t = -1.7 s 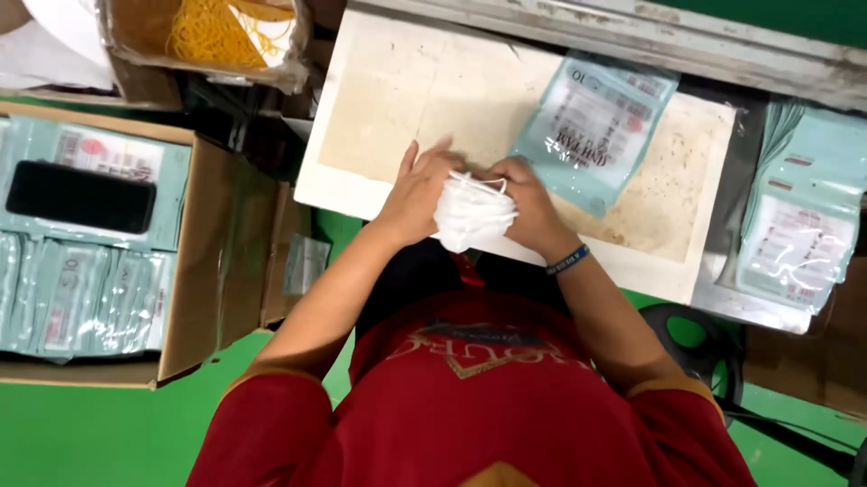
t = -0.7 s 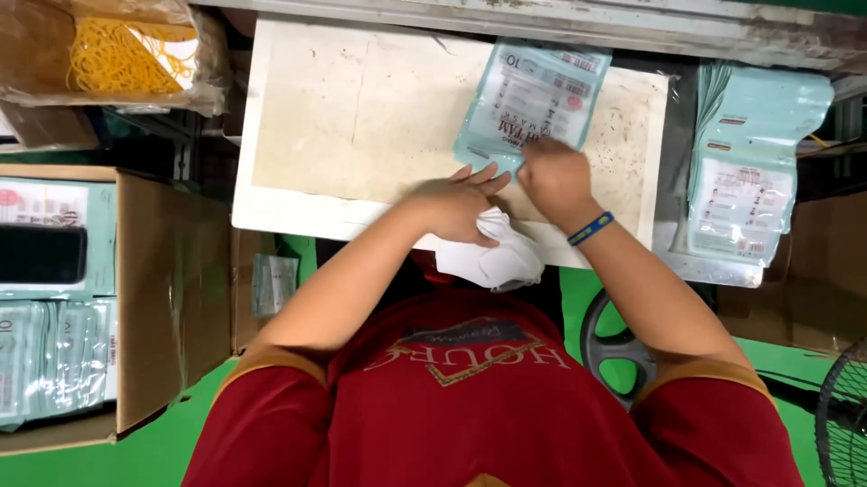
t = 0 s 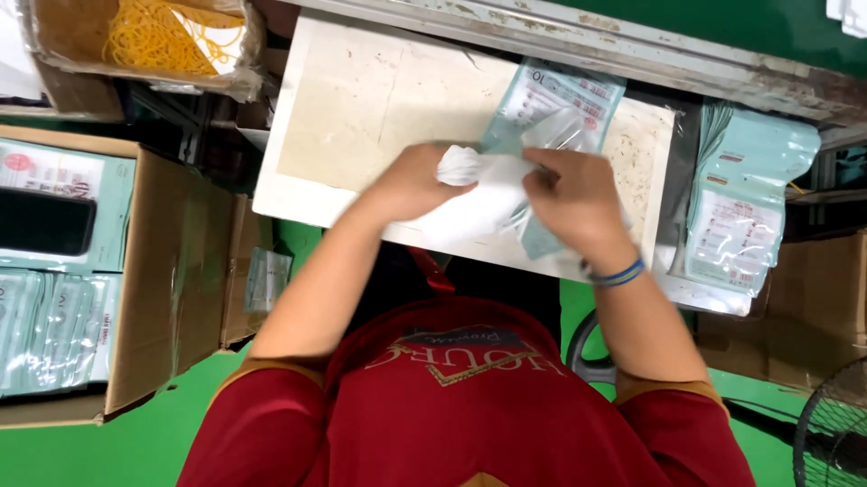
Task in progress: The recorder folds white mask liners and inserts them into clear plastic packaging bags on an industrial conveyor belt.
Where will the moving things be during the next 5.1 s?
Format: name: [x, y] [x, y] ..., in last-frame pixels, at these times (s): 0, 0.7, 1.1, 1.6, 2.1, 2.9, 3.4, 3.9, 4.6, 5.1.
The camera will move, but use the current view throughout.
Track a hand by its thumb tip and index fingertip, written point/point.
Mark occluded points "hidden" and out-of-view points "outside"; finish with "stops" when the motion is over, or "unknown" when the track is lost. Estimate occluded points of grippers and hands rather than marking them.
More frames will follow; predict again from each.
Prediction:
stack of white masks: [481, 193] [510, 221] [514, 276] [507, 285] [512, 310] outside hidden hidden hidden hidden
teal printed plastic bag: [558, 169] [501, 225] [511, 261] [509, 275] [524, 293] outside stops
left hand: [474, 190]/[477, 168] [483, 270]/[496, 240] [495, 257]/[491, 223] [491, 256]/[482, 241] [509, 266]/[497, 254] [359, 82]/[354, 63] [390, 190]/[375, 158] [397, 193]/[385, 165] [388, 182]/[379, 160] [387, 199]/[377, 174]
right hand: [528, 186]/[518, 167] [467, 282]/[465, 250] [508, 251]/[519, 238] [520, 248]/[526, 242] [576, 250]/[577, 248] [646, 211]/[649, 191] [558, 213]/[604, 185] [552, 221]/[601, 190] [543, 199]/[581, 173] [537, 217]/[578, 188]

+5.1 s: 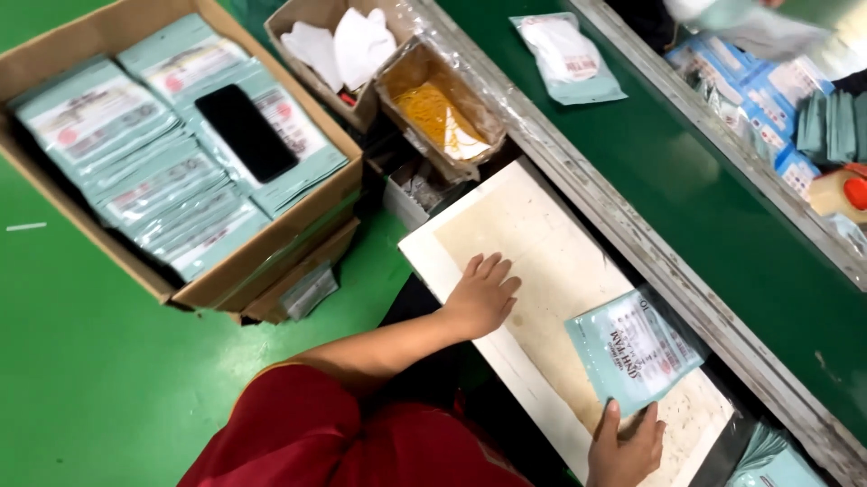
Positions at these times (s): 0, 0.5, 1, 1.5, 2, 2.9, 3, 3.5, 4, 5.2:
stack of white masks: hidden hidden [866, 348] outside [751, 250] [624, 306] [559, 321] [527, 350] [540, 350] [561, 380]
teal printed plastic bag: [637, 349] [637, 349] [637, 349] [637, 349] [637, 349] [637, 349] [637, 349] [637, 349] [637, 349] [630, 323]
left hand: [512, 302]/[516, 280] [513, 306]/[517, 283] [517, 308]/[525, 285] [523, 310]/[532, 291] [687, 252]/[688, 226] [607, 330]/[641, 277] [537, 339]/[582, 271] [520, 360]/[543, 313] [531, 349]/[550, 317] [560, 395]/[595, 351]
right hand: [609, 404]/[655, 405] [612, 412]/[660, 415] [617, 420]/[665, 422] outside [762, 292]/[776, 295] [630, 382]/[650, 328] [556, 372]/[573, 321] [522, 353]/[554, 328] [532, 361]/[548, 334] [602, 363]/[618, 345]

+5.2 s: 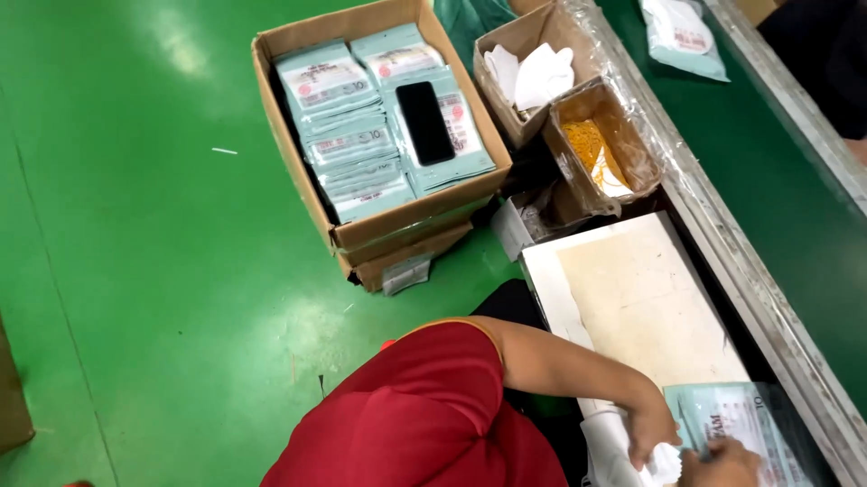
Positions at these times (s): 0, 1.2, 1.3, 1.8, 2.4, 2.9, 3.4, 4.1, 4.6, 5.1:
stack of white masks: [634, 457] [658, 364] [658, 370] [648, 414] outside outside outside [712, 416] [763, 113] [763, 113]
teal printed plastic bag: [732, 433] [686, 374] [645, 365] [642, 410] outside outside outside [728, 404] [766, 128] [766, 128]
left hand: [631, 470]/[681, 445] [639, 368]/[651, 367] [631, 380]/[635, 387] [623, 434]/[634, 430] [636, 475]/[633, 452] outside/[641, 468] outside/[633, 472] [708, 324]/[715, 330] [661, 273]/[675, 234] [611, 309]/[625, 300]
right hand: [685, 460]/[711, 449] [627, 386]/[652, 363] unknown

